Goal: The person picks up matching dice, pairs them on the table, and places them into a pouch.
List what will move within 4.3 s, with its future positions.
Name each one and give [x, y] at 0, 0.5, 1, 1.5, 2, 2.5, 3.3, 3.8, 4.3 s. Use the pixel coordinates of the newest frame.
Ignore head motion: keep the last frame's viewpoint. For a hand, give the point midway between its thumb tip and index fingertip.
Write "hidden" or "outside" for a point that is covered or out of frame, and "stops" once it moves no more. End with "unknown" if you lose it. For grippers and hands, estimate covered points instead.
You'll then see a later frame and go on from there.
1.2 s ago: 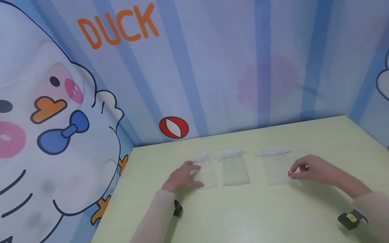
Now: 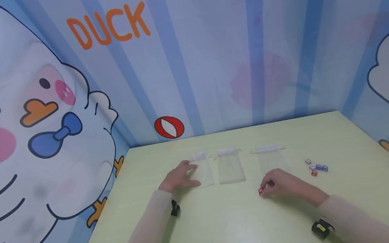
red die: [314, 173] [314, 173] [314, 173] [314, 173] [314, 173] [308, 174] [274, 187] [263, 192] [260, 193]
right hand: [255, 187] [252, 190] [270, 173] [301, 169] [302, 170] [298, 172] [266, 185] [256, 188] [253, 189]

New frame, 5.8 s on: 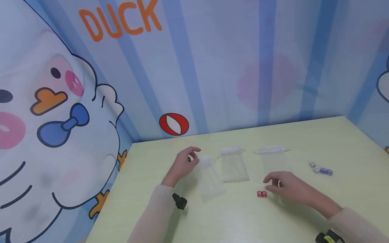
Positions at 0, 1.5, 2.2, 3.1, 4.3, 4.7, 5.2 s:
red die: [264, 194] hidden hidden [264, 193] [239, 171] [238, 163] [246, 196]
sheer white drawstring pouch: [210, 178] [239, 202] [239, 200] [240, 199] [242, 194] [241, 185] [239, 184]
left hand: [199, 152] [223, 181] [224, 181] [222, 180] [225, 175] [224, 165] [223, 165]
right hand: [258, 182] [245, 183] [241, 182] [259, 190] [236, 171] [236, 163] [239, 154]

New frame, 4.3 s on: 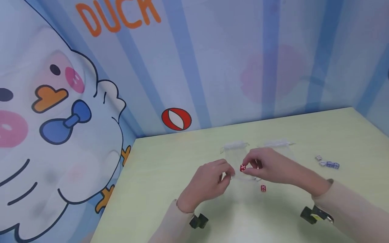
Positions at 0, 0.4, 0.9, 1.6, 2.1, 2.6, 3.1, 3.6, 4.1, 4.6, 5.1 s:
red die: [263, 188] [263, 188] [263, 188] [262, 187] [262, 188] [258, 164] [242, 157] [235, 195] [236, 194] [236, 194] [239, 195]
red die: [243, 167] [241, 159] [250, 192] [249, 192] [249, 192] [249, 193] [249, 193] [252, 194] [251, 193] [251, 193] [254, 193]
sheer white drawstring pouch: [246, 190] [244, 180] stops
left hand: [229, 171] [228, 161] [227, 160] [228, 161] [228, 162] [228, 163] [229, 163] [230, 164] [229, 164] [227, 159] [219, 162]
right hand: [240, 167] [239, 159] [243, 149] [256, 183] [257, 184] [252, 163] [238, 156] [241, 161] [249, 167] [253, 165] [260, 164]

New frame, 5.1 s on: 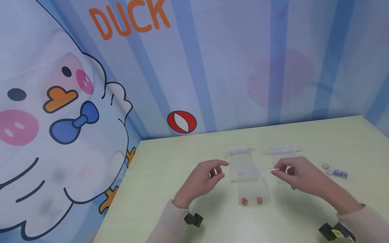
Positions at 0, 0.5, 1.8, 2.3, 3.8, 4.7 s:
red die: [244, 201] [247, 200] [247, 199] [229, 189] hidden hidden
red die: [260, 200] [259, 198] [258, 198] [234, 190] hidden hidden
sheer white drawstring pouch: [252, 186] [250, 186] [248, 182] [227, 179] [202, 164] [202, 164]
left hand: [224, 166] [215, 169] [235, 178] [218, 166] [220, 156] [234, 164]
right hand: [266, 170] [271, 170] [252, 180] [251, 176] [286, 173] [317, 159]

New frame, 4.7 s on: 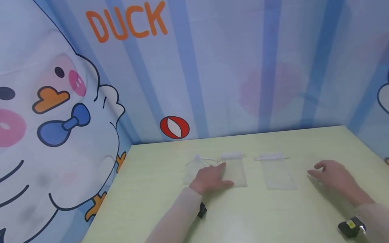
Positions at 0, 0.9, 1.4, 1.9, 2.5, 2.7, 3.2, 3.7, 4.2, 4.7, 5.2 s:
white die: hidden [306, 170] [294, 172] [275, 182] [252, 200] [247, 204] stops
white die: [317, 178] [317, 178] [317, 178] [317, 178] [317, 178] [317, 178] [317, 178] [317, 178] [318, 177] [318, 178] [307, 178]
right hand: [303, 166] [296, 167] [285, 170] [267, 180] [247, 196] [242, 199] [247, 193] unknown

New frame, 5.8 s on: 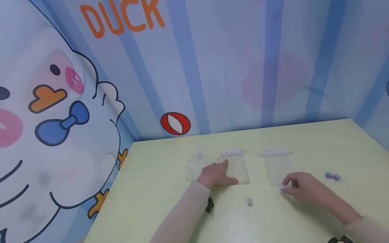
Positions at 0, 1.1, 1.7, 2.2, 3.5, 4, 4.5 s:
white die: [283, 187] [254, 200] stops
sheer white drawstring pouch: [236, 167] [236, 167] [237, 168] [234, 168] [240, 174] stops
left hand: [229, 167] [229, 167] [221, 160] [220, 159] [229, 164] [234, 165] [230, 163]
right hand: [275, 183] [248, 196] [248, 176] [240, 162] [243, 165] [244, 168] [249, 166]

